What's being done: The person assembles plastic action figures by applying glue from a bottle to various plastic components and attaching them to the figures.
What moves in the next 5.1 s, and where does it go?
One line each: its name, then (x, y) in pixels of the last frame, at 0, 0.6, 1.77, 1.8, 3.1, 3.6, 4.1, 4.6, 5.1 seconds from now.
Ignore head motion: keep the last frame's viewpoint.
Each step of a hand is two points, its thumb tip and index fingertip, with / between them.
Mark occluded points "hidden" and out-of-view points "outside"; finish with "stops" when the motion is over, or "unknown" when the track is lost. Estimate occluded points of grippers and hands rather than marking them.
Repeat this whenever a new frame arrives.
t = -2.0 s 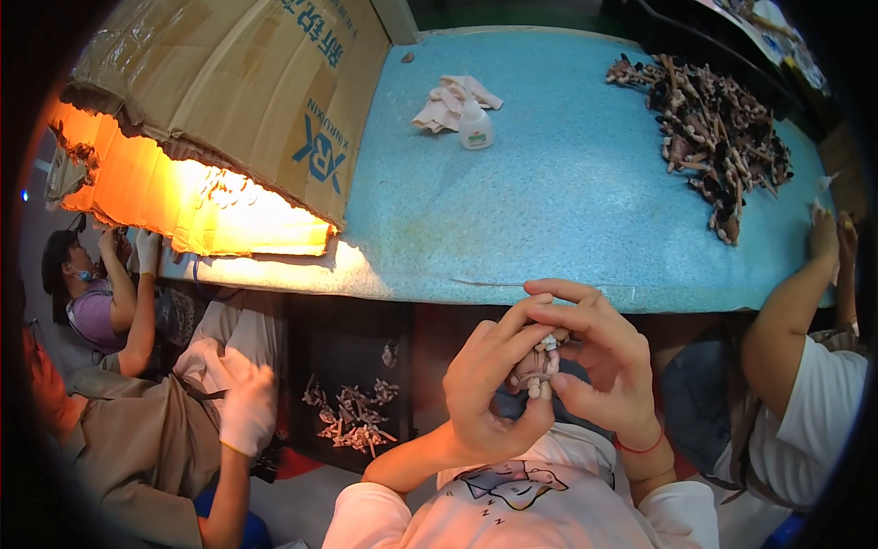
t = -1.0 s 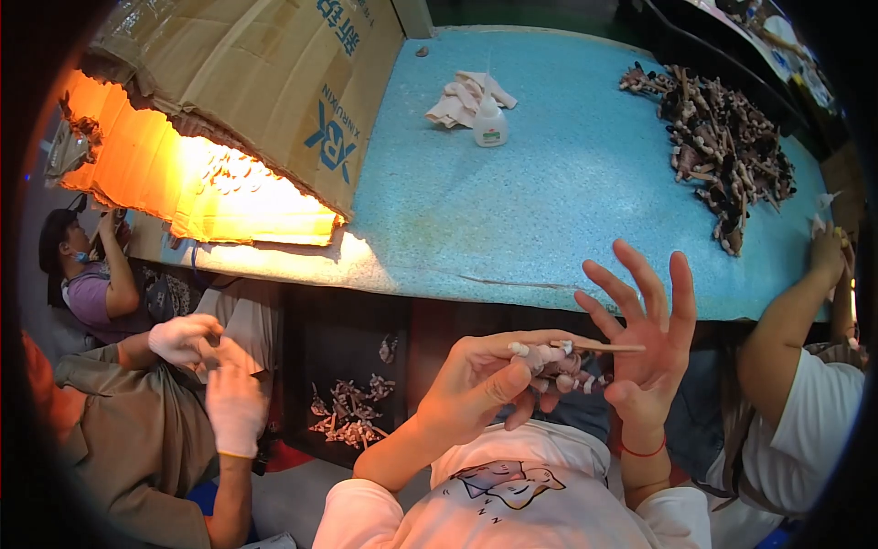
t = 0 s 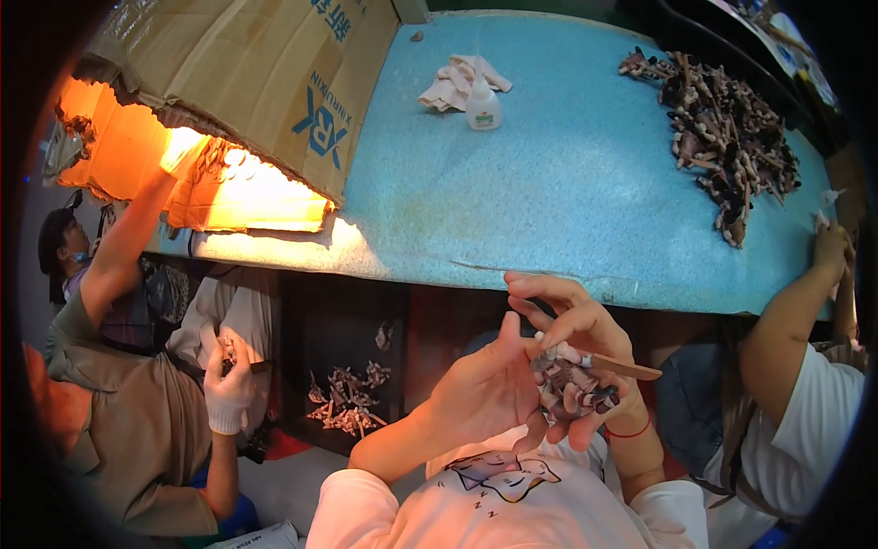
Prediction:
brown plastic action figure with sword: (568, 384) (557, 370) (559, 345) (560, 347) (572, 345) (603, 364) (660, 362) (749, 293) (781, 284)
left hand: (498, 320)/(578, 359) (505, 315)/(568, 345) (535, 358)/(568, 331) (540, 365)/(565, 326) (541, 341)/(577, 335) (568, 341)/(612, 349) (623, 334)/(656, 364) (735, 252)/(747, 293) (779, 243)/(781, 274)
right hand: (572, 461)/(546, 346) (546, 448)/(541, 310) (587, 397)/(573, 287) (584, 389)/(578, 279) (585, 360)/(594, 283) (654, 410)/(673, 271) (663, 418)/(659, 321) (751, 343)/(739, 244) (788, 321)/(770, 236)

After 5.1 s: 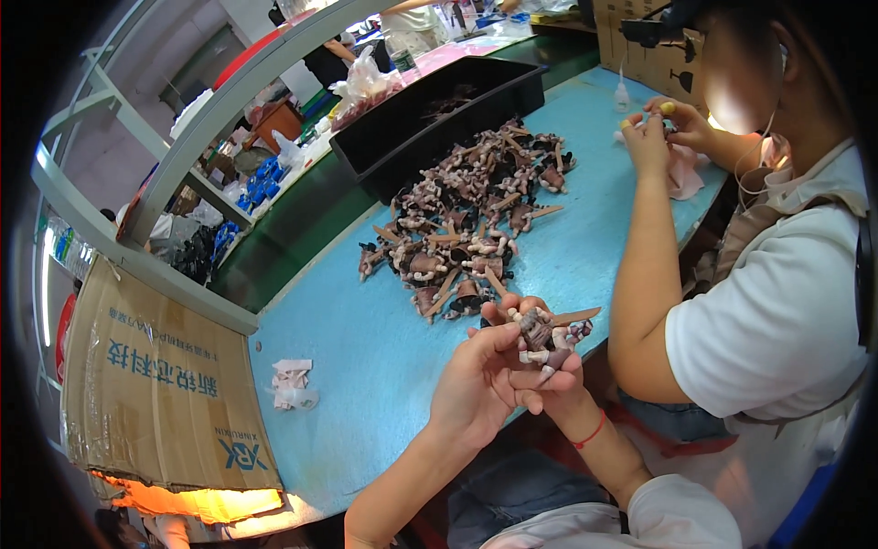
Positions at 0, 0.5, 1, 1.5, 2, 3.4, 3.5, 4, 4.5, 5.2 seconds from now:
brown plastic action figure with sword: (546, 339) (546, 342) (546, 341) (537, 355) (477, 456) (431, 531) (430, 528) (428, 517) (429, 515) (418, 529)
left hand: (497, 325)/(543, 327) (498, 326)/(546, 331) (502, 335)/(552, 334) (493, 349)/(541, 347) (426, 461)/(482, 435) (401, 533)/(445, 520) (397, 526)/(442, 514) (395, 504)/(437, 500) (403, 486)/(440, 490) (379, 511)/(440, 510)
right hand: (575, 365)/(514, 304) (563, 347)/(523, 307) unknown

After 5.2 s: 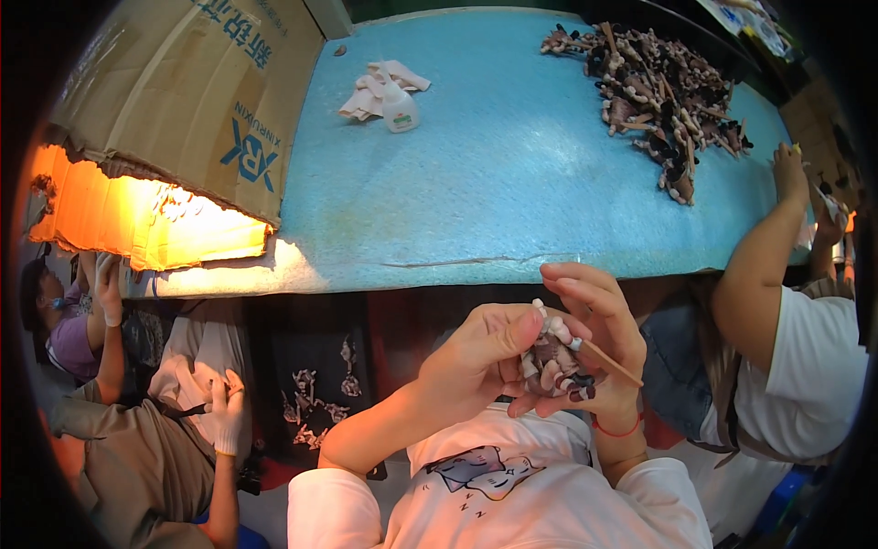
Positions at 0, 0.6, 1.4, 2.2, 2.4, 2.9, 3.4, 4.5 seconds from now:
brown plastic action figure with sword: (553, 360) (538, 375) (533, 352) (505, 357) (503, 355) (504, 354) (516, 364) (498, 368)
left hand: (528, 311)/(574, 342) (510, 324)/(563, 356) (501, 295)/(554, 347) (458, 319)/(535, 330) (455, 308)/(526, 350) (461, 308)/(528, 349) (480, 328)/(537, 352) (496, 381)/(525, 332)
right hand: (538, 372)/(562, 283) (519, 416)/(541, 311) (524, 416)/(539, 294) (516, 397)/(528, 299) (510, 410)/(531, 318) (512, 420)/(533, 332) (526, 430)/(513, 319) (538, 432)/(538, 278)

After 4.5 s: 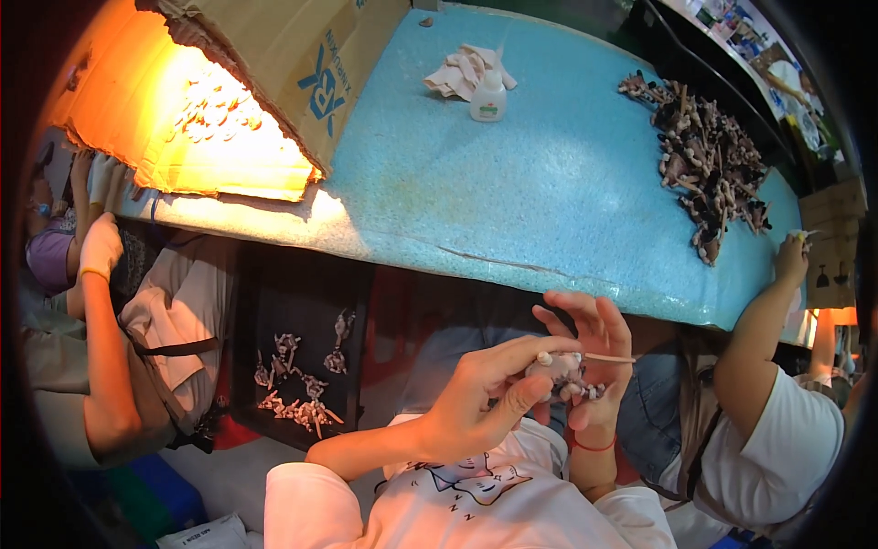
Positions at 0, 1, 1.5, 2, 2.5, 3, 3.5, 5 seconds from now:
brown plastic action figure with sword: (562, 375) (488, 375) (315, 308) (332, 312) stops
brown plastic action figure with sword: (708, 240) (708, 240) (708, 240) (708, 240) (708, 240) (708, 240) (682, 234) (448, 295)
left hand: (553, 386)/(574, 345) (504, 397)/(492, 341) (305, 297)/(316, 296) (340, 310)/(324, 304) (326, 340)/(330, 336) (486, 368)/(495, 365) (527, 359)/(540, 353) (454, 325)/(445, 279)
right hand: (567, 442)/(597, 298) (527, 390)/(521, 311) (497, 376)/(491, 331) (503, 379)/(495, 335) (550, 363)/(551, 331) (716, 249)/(743, 218) (676, 268)/(708, 223) (493, 117)/(503, 82)

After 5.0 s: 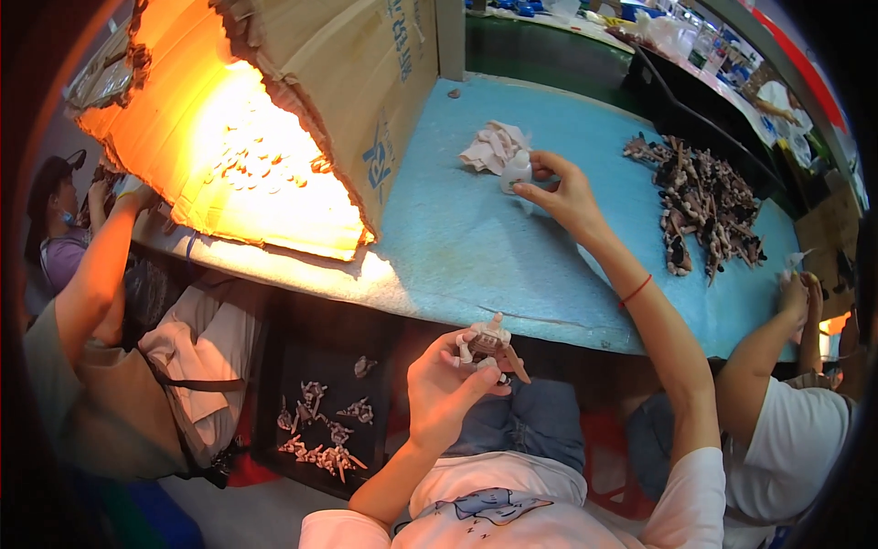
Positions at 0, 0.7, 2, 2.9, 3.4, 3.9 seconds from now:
brown plastic action figure with sword: (487, 347) (489, 367) (481, 382) (479, 386) (480, 386) (490, 391)
white glue bottle with thin nozzle: (516, 174) (667, 369) (622, 445) (628, 436) (628, 435) (650, 418)
left hand: (493, 373)/(483, 335) (496, 378)/(478, 349) (485, 385)/(466, 372) (486, 391)/(464, 374) (485, 393)/(465, 374) (492, 394)/(475, 373)
right hand: (517, 189)/(525, 155) (651, 388)/(662, 345) (571, 474)/(616, 426) (584, 472)/(619, 419) (588, 470)/(619, 418) (646, 446)/(646, 395)

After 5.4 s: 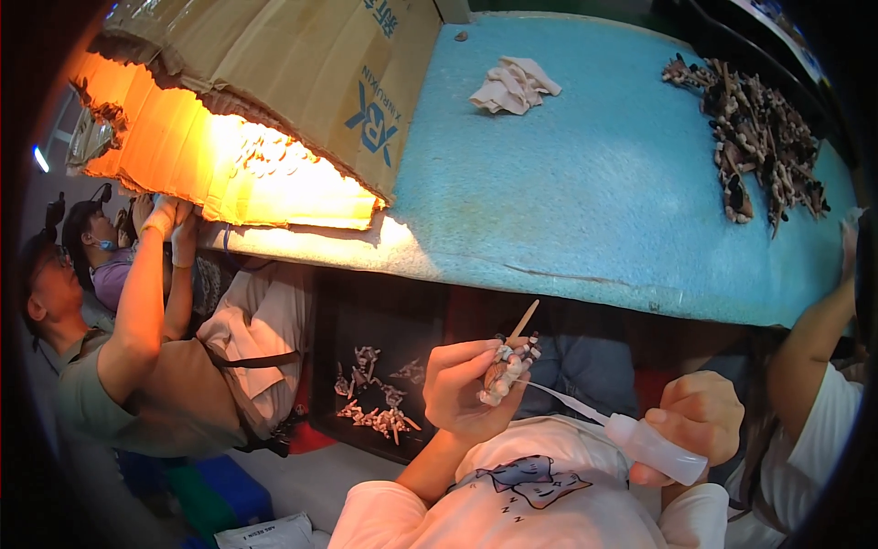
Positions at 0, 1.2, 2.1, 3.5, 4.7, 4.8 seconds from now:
left hand: (524, 369)/(491, 353) (528, 379)/(494, 358) stops
right hand: (608, 484)/(648, 429) (610, 477)/(652, 420) (611, 469)/(657, 412) (596, 487)/(636, 435) (603, 478)/(645, 428) (604, 474)/(645, 424)

